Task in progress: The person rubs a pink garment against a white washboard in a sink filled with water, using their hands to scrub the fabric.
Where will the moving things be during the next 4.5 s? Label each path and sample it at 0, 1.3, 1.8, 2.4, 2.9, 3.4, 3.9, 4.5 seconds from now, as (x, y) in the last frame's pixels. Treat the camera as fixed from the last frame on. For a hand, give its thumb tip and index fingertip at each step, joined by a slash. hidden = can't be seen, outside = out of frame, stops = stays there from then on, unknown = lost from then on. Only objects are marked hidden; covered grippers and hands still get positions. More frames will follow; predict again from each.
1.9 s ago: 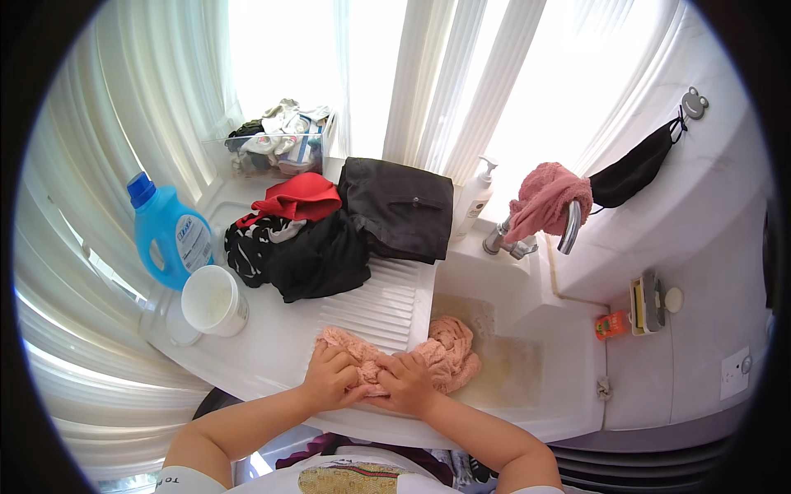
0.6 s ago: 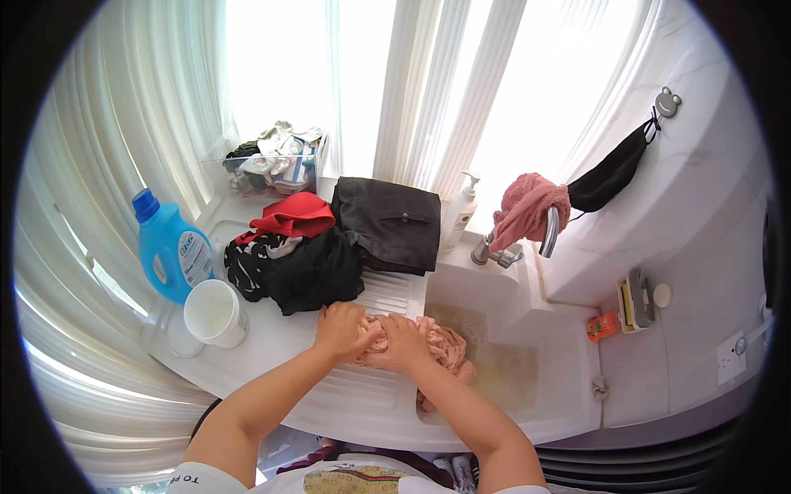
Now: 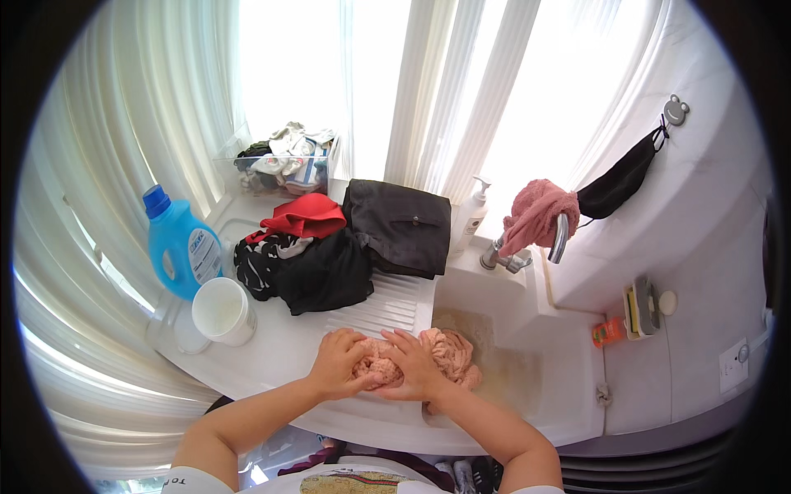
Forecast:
peach-pink knitted garment: (402, 362) (411, 355) (396, 343) (373, 340) (373, 367) (373, 372) (371, 363) (373, 354)
left hand: (376, 375)/(367, 353) (373, 334)/(364, 336) (358, 352)/(334, 323) (337, 321)/(329, 302) (369, 375)/(357, 374) (368, 368)/(359, 356) (367, 382)/(356, 364) (368, 337)/(358, 332)
right hand: (379, 391)/(382, 352) (369, 357)/(381, 335) (418, 353)/(433, 315) (384, 325)/(400, 301) (373, 352)/(386, 354) (368, 385)/(378, 359) (374, 373)/(371, 349) (370, 356)/(380, 342)

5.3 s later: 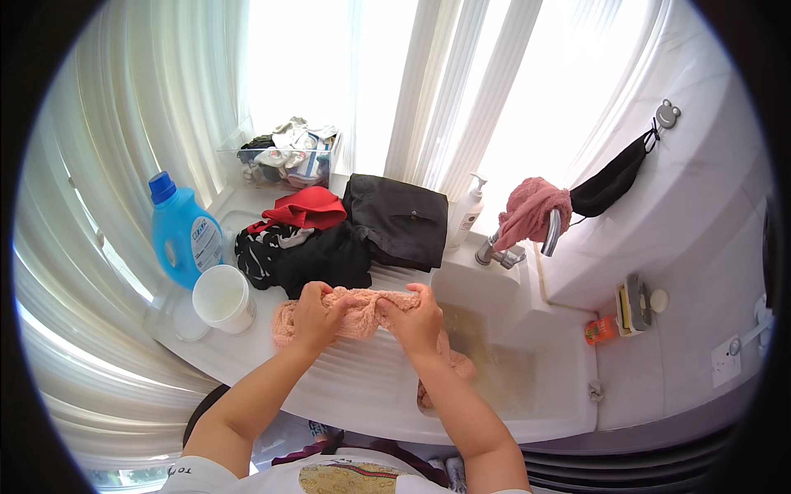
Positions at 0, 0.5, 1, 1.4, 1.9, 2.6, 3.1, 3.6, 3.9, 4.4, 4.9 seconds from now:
peach-pink knitted garment: (366, 316) (378, 332) (365, 337) (363, 351) (364, 351) (373, 351) (373, 352) (374, 355) (376, 334) stops
left hand: (351, 301)/(333, 295) (377, 343)/(370, 310) (363, 365)/(347, 351) (371, 322)/(366, 319) (377, 327)/(367, 316) (385, 336)/(373, 333) (376, 339)/(371, 329) (374, 348)/(367, 339) (373, 317)/(368, 310) (372, 321)/(368, 321) (376, 316)/(370, 315)
right hand: (382, 301)/(408, 285) (409, 346)/(417, 317) (386, 320)/(399, 302) (377, 335)/(375, 327) (375, 338)/(387, 323) (378, 339)/(382, 320) (365, 356)/(380, 335) (364, 368)/(383, 342) (372, 345)/(386, 319) (372, 338)/(383, 318) (370, 342)/(387, 308)

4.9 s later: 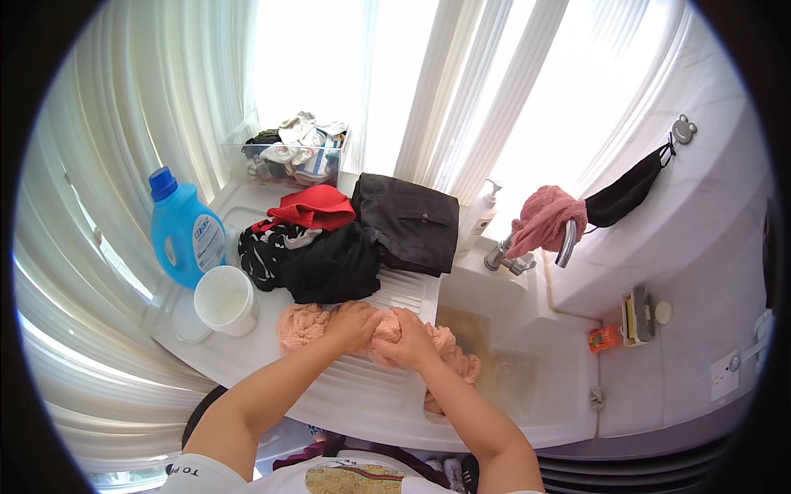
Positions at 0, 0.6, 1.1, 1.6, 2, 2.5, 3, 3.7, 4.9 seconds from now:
peach-pink knitted garment: (379, 338) (385, 367) (386, 368) (382, 358) (390, 333) (396, 337) (401, 336) (372, 331) (363, 333)
left hand: (385, 321)/(379, 320) (382, 366)/(375, 363) (389, 383)/(384, 352) (386, 373)/(376, 352) (411, 334)/(395, 317) (405, 334)/(401, 313) (395, 354)/(395, 323) (347, 372)/(329, 354) (363, 318)/(367, 297)
right hand: (378, 348)/(397, 313) (382, 393)/(392, 370) (383, 394)/(394, 354) (380, 379)/(390, 346) (393, 334)/(405, 311) (401, 341)/(416, 313) (434, 349)/(446, 309) (407, 310)/(420, 299) (385, 327)/(400, 302)

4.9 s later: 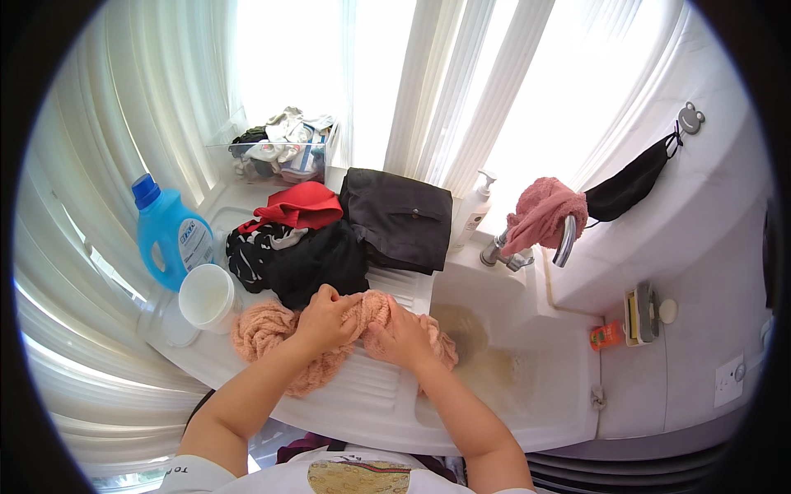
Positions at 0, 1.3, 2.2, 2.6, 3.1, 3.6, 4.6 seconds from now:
peach-pink knitted garment: (350, 333) (351, 361) (356, 368) (355, 354) stops
left hand: (348, 318)/(352, 296) (364, 350)/(350, 350) (366, 368)/(356, 358) (361, 353)/(351, 337) (359, 355)/(347, 347) (359, 364)/(353, 342) (366, 378)/(362, 358)
right hand: (371, 327)/(388, 300) (368, 375)/(374, 363) (383, 369)/(391, 353) (372, 376)/(382, 364) (371, 383)/(379, 359) (371, 383)/(375, 350) (368, 389)/(375, 364)

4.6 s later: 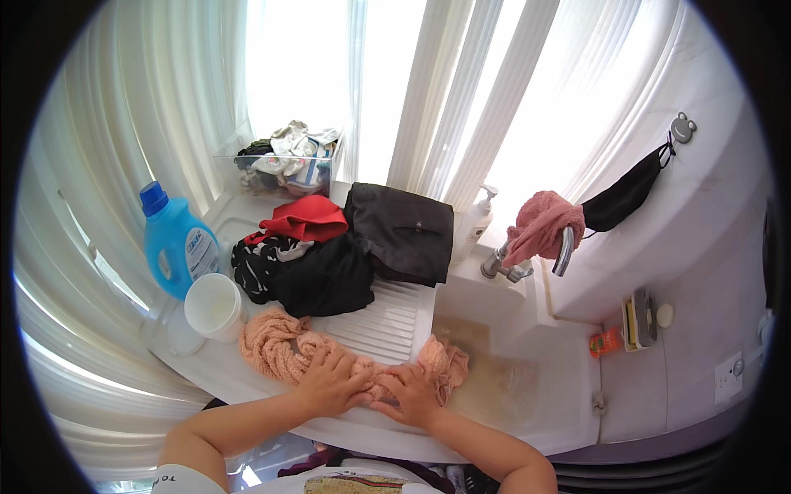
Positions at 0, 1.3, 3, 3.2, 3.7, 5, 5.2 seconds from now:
peach-pink knitted garment: (353, 369) (362, 360) (345, 374) (343, 356) (345, 349) (348, 360) (343, 337)
left hand: (369, 387)/(365, 368) (373, 370)/(363, 352) (374, 366)/(373, 343) (377, 320)/(370, 309) (383, 314)/(374, 306) (386, 372)/(378, 360) (392, 305)/(382, 305)
right hand: (371, 399)/(377, 374) (421, 354)/(436, 331) (369, 377)/(379, 341) (372, 335)/(390, 297) (382, 327)/(395, 310) (372, 390)/(385, 349) (378, 340)/(391, 309)

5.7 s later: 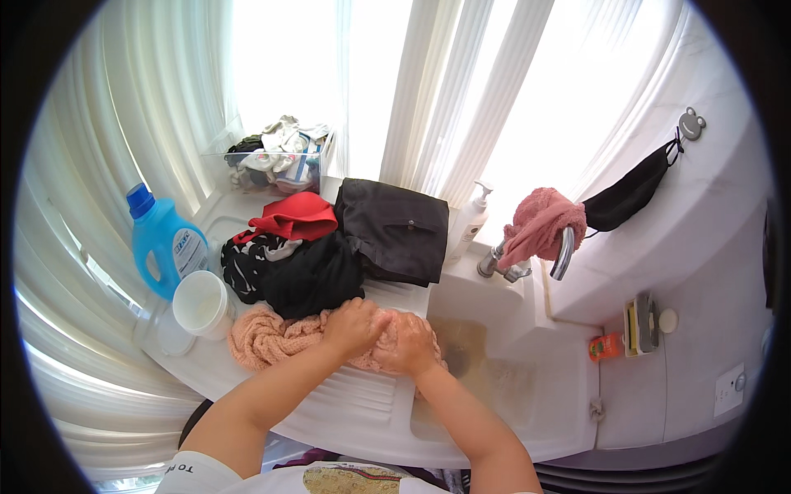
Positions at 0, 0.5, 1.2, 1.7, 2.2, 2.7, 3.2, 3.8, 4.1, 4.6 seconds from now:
peach-pink knitted garment: (339, 341) (339, 351) (340, 339) (337, 342) (340, 344) (342, 375) (333, 369) stops
left hand: (386, 327)/(372, 316) (381, 333)/(367, 330) (383, 327)/(373, 308) (384, 325)/(374, 308) (386, 321)/(371, 319) (368, 365)/(351, 361) (350, 385)/(323, 367) (372, 350)/(355, 327) (374, 322)/(361, 309) (389, 319)/(374, 310)
right hand: (370, 353)/(384, 316) (369, 367)/(379, 332) (374, 342)/(391, 308) (374, 349)/(391, 311) (377, 351)/(388, 320) (418, 373)/(424, 358) (369, 323)/(379, 303) (388, 363)/(388, 323) (379, 340)/(390, 308) (384, 319)/(404, 295)

